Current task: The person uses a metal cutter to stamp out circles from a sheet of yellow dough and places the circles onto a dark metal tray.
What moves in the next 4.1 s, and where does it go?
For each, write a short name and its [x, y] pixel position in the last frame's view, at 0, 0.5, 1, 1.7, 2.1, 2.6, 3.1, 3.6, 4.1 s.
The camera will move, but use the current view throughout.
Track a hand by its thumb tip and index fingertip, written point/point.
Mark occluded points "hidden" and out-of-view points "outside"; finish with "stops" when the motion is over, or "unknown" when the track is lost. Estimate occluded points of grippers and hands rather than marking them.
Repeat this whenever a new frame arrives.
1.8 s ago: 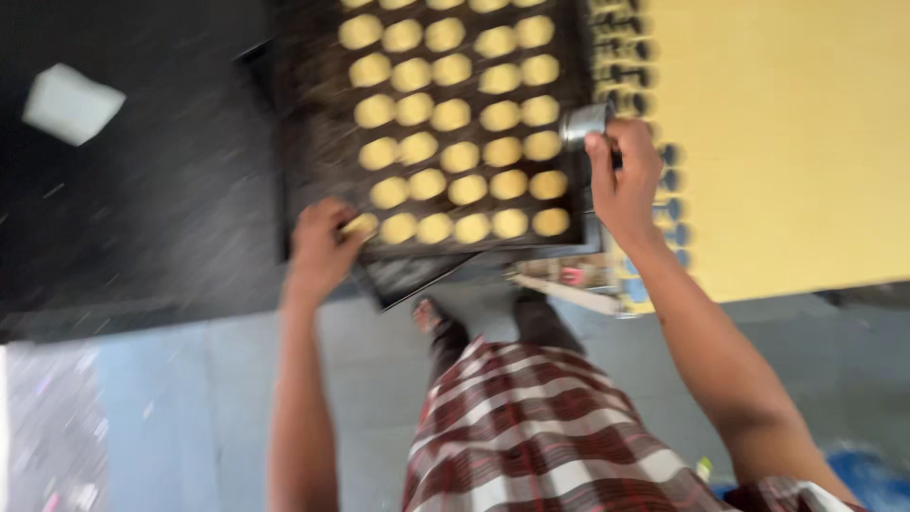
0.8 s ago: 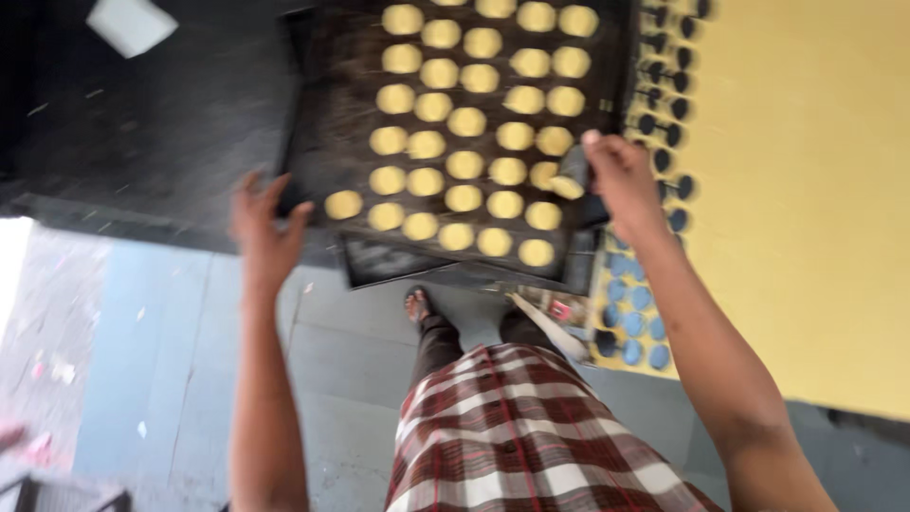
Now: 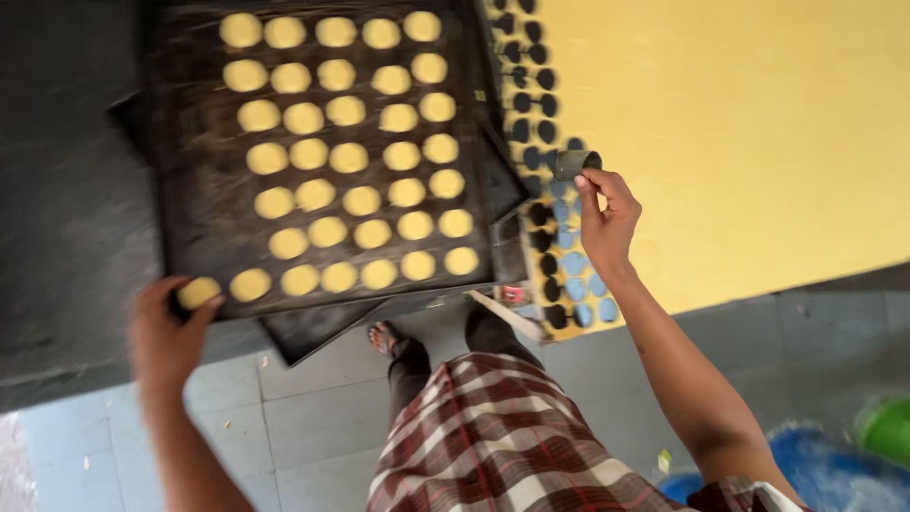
round metal cutter: [576, 165] [560, 125] [252, 223] [590, 108] [564, 90] [240, 216] [472, 150] [576, 73] [490, 81]
yellow dough circle: hidden hidden [245, 245] [247, 243] [257, 254] [257, 254] [257, 254] [257, 254] [237, 280]
yellow dough circle: hidden hidden hidden hidden hidden [251, 232] [221, 264] [229, 256] hidden
left hand: [219, 299]/[184, 280] [202, 317]/[142, 299] [186, 278]/[166, 254] [247, 253]/[232, 234] [215, 273]/[181, 254] [197, 294]/[138, 271] [241, 272]/[203, 246] [243, 275]/[230, 247] [242, 283]/[227, 264]
right hand: [577, 175]/[580, 172] [567, 134]/[560, 127] [257, 204]/[266, 210] [599, 119]/[598, 113] [564, 100]/[558, 99] [243, 194]/[258, 206] [489, 126]/[488, 157] [581, 87]/[577, 82] [484, 45]/[496, 75]

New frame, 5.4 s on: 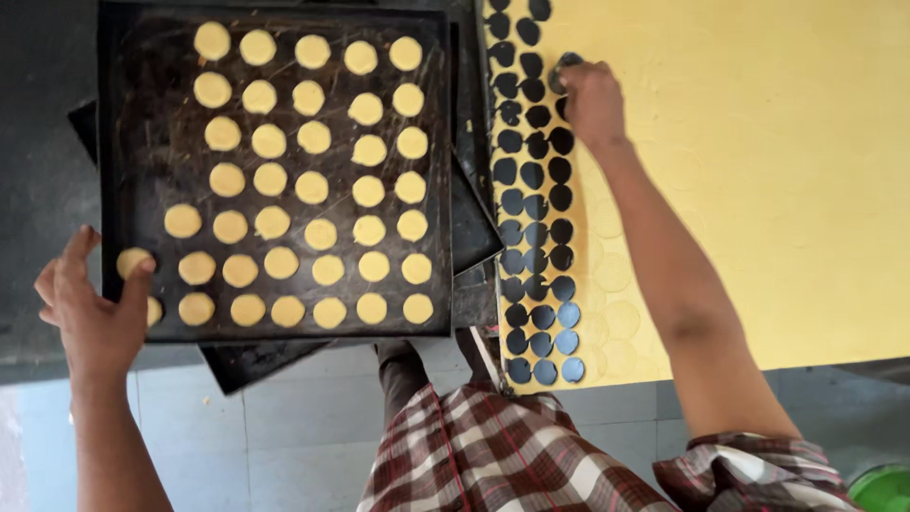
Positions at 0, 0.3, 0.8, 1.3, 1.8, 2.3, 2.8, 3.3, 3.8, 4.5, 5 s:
round metal cutter: [566, 73] [453, 75] [118, 157] [577, 50] [516, 20] [156, 156] [576, 65] [548, 18] [197, 158] [576, 259] [626, 269]
yellow dough circle: hidden [455, 90] [141, 230] stops
yellow dough circle: hidden hidden hidden hidden [508, 33] [192, 193] [196, 184] [182, 188] stops
left hand: [150, 272]/[90, 240] [127, 288]/[75, 260] [135, 274]/[76, 222] [174, 250]/[118, 210] [150, 282]/[78, 254] [169, 195]/[154, 166] [200, 195]/[179, 168] [150, 321]/[76, 313] [135, 257]/[88, 224] [433, 134]/[432, 111] [393, 80]/[389, 83]
right hand: [575, 74]/[560, 67] [460, 38]/[472, 69] [127, 143]/[139, 160] [587, 68]/[580, 61] outside/[527, 2] [153, 131]/[157, 130] [583, 73]/[581, 73] [567, 1]/[563, 3] [169, 108]/[199, 147] [608, 249]/[591, 277] [660, 257]/[642, 285]

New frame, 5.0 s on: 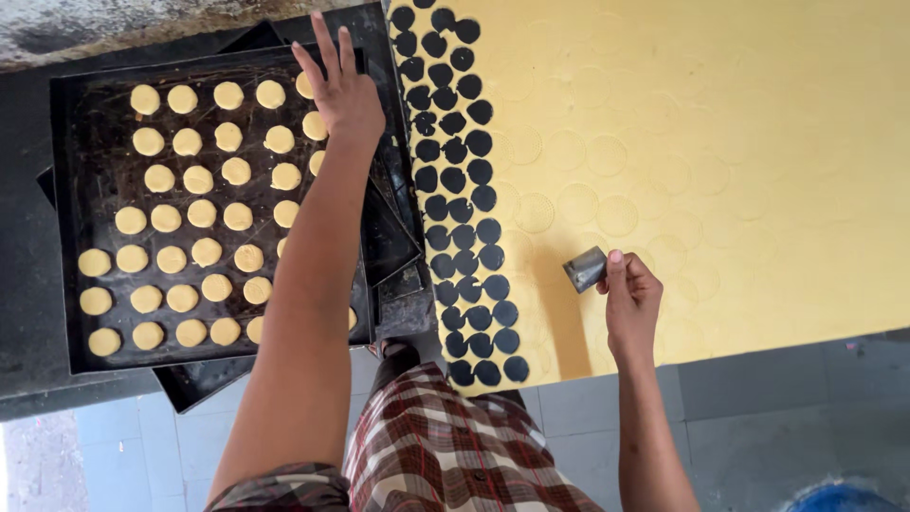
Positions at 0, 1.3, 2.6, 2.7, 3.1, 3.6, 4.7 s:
round metal cutter: [584, 269] [478, 259] [527, 1] outside [469, 24] [108, 190] outside
yellow dough circle: hidden [141, 213] [126, 237] stops
yellow dough circle: hidden hidden hidden hidden [464, 37] [117, 208] [149, 212]
left hand: [353, 107]/[350, 111] [128, 208]/[116, 179] [203, 368]/[90, 355] [189, 384]/[79, 381] [175, 391]/[55, 395] [97, 314]/[21, 287] [160, 309]/[35, 272]
right hand: [616, 254]/[604, 284] [503, 236]/[499, 263] [536, 5]/outside outside outside/[480, 5] [84, 170]/[125, 184] outside

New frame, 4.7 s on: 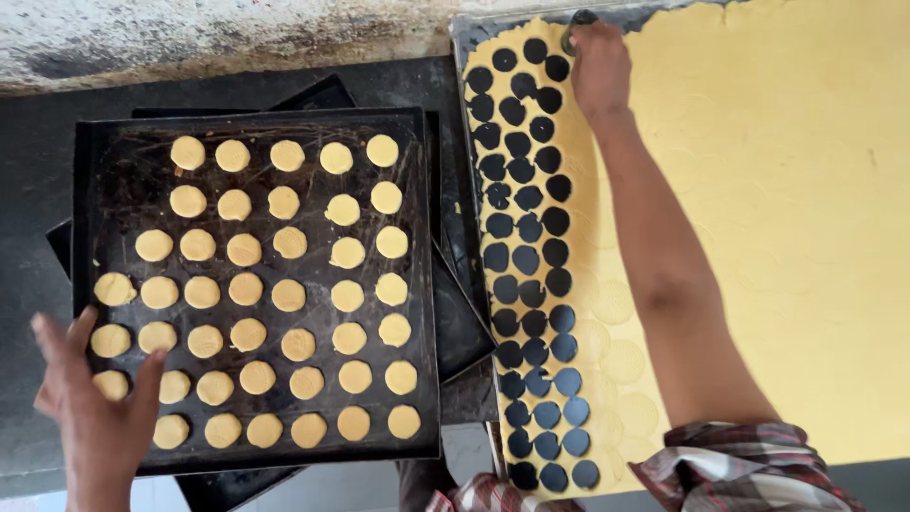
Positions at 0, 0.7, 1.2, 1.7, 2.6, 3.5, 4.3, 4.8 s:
round metal cutter: [579, 31] [228, 188] [235, 221] [627, 471] [566, 406] [419, 280] [587, 438] [306, 314]
yellow dough circle: hidden [210, 223] [99, 296] [87, 291] [64, 280] stops
yellow dough circle: hidden hidden hidden hidden [549, 427] [152, 231] [97, 234] [97, 234]
left hand: [163, 363]/[39, 328] [125, 324]/[75, 297] [158, 285]/[70, 230] [151, 295]/[138, 302] [167, 408]/[147, 400] [199, 233]/[141, 165] [148, 304]/[112, 291] [73, 297]/outside
right hand: [585, 33]/[580, 30] [206, 153]/[250, 178] [250, 215]/[262, 236] [630, 489]/[633, 485] [584, 385]/[576, 399] [434, 291]/[430, 292] [584, 454]/[579, 436] [315, 299]/[321, 312]

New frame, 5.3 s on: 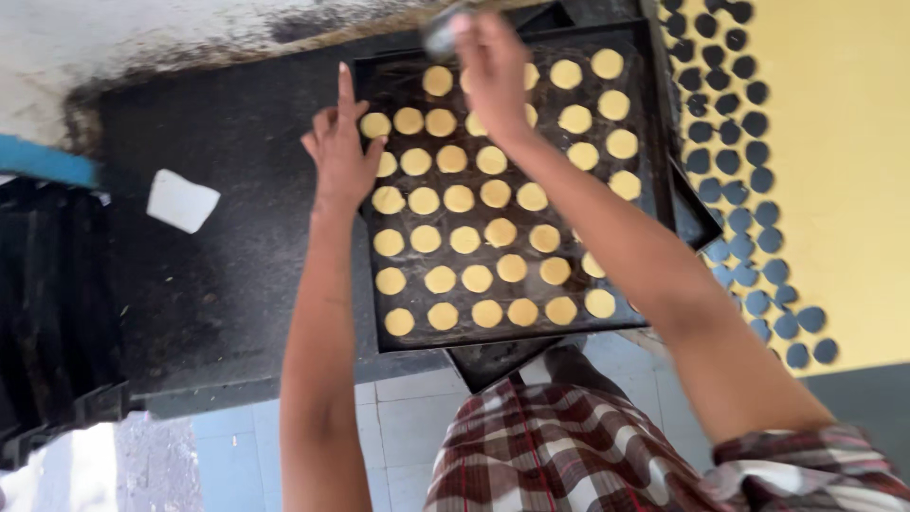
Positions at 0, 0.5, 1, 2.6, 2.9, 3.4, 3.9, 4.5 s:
round metal cutter: [445, 31] [866, 276] [782, 256] [781, 251] [750, 233] [409, 125] [474, 101] [705, 249]
yellow dough circle: [375, 125] hidden hidden [311, 105] stops
yellow dough circle: hidden hidden hidden hidden hidden [397, 143] [318, 69] [300, 56]
left hand: [380, 146]/[338, 77] [348, 130]/[342, 135] [336, 186]/[318, 198] [371, 151]/[309, 121] [313, 205]/[251, 185] [319, 215]/[243, 172] [290, 198]/[238, 148] [288, 73]/outside
right hand: [458, 29]/[457, 47] [870, 289]/[880, 283] [792, 266]/[788, 253] [780, 283]/[783, 262] [766, 227]/[761, 220] [423, 102]/[435, 128] [488, 85]/[499, 111] [750, 252]/[717, 267]

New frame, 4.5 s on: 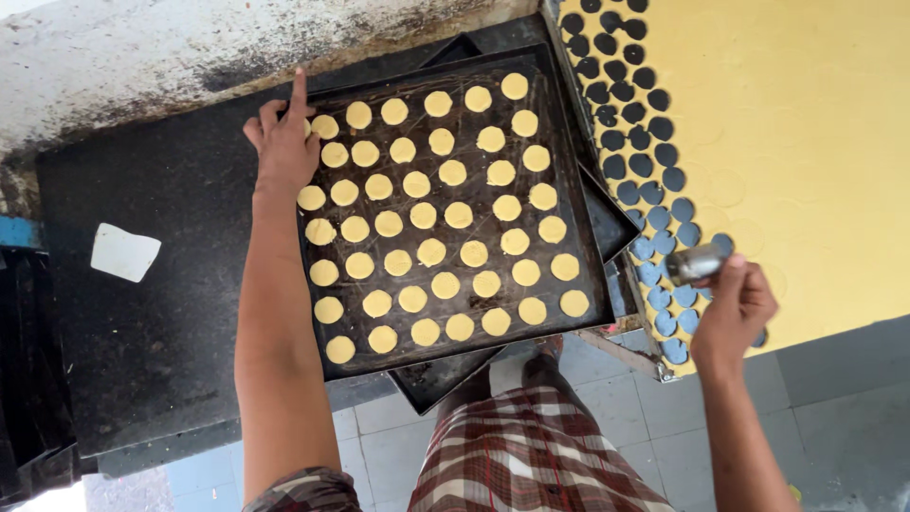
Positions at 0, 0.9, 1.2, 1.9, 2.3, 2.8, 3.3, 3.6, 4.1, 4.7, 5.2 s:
round metal cutter: [695, 263] [589, 194] [581, 192] [363, 316] [426, 317] [705, 258] [731, 221] [696, 215] [675, 203] [741, 199] [684, 197]
dark metal tray with dough circles: [441, 210] [446, 172] [429, 214] [253, 333] [256, 323] [357, 323] stops
yellow dough circle: [324, 127] [345, 119] [345, 119] [345, 119] [345, 119] hidden hidden hidden hidden hidden hidden
yellow dough circle: hidden hidden hidden hidden hidden hidden hidden hidden [667, 214] [587, 238] [576, 244]
left hand: [313, 141]/[300, 77] [346, 259]/[344, 270] [337, 287]/[344, 305] [195, 433]/[209, 438] [221, 382]/[174, 389] [578, 318]/[578, 286] [595, 285]/[579, 254] [580, 280]/[572, 256] [585, 275]/[574, 249] [597, 240]/[581, 229] [560, 242]/[543, 224]
right hand: [735, 262]/[709, 279] [606, 159]/[618, 183] [581, 158]/[585, 179] [362, 285]/[360, 300] [438, 289]/[428, 301] [740, 246]/[714, 260] [746, 229]/[745, 229] [715, 239]/[698, 222] [683, 184]/[679, 197] [758, 199]/[754, 206] [692, 212]/[680, 204]

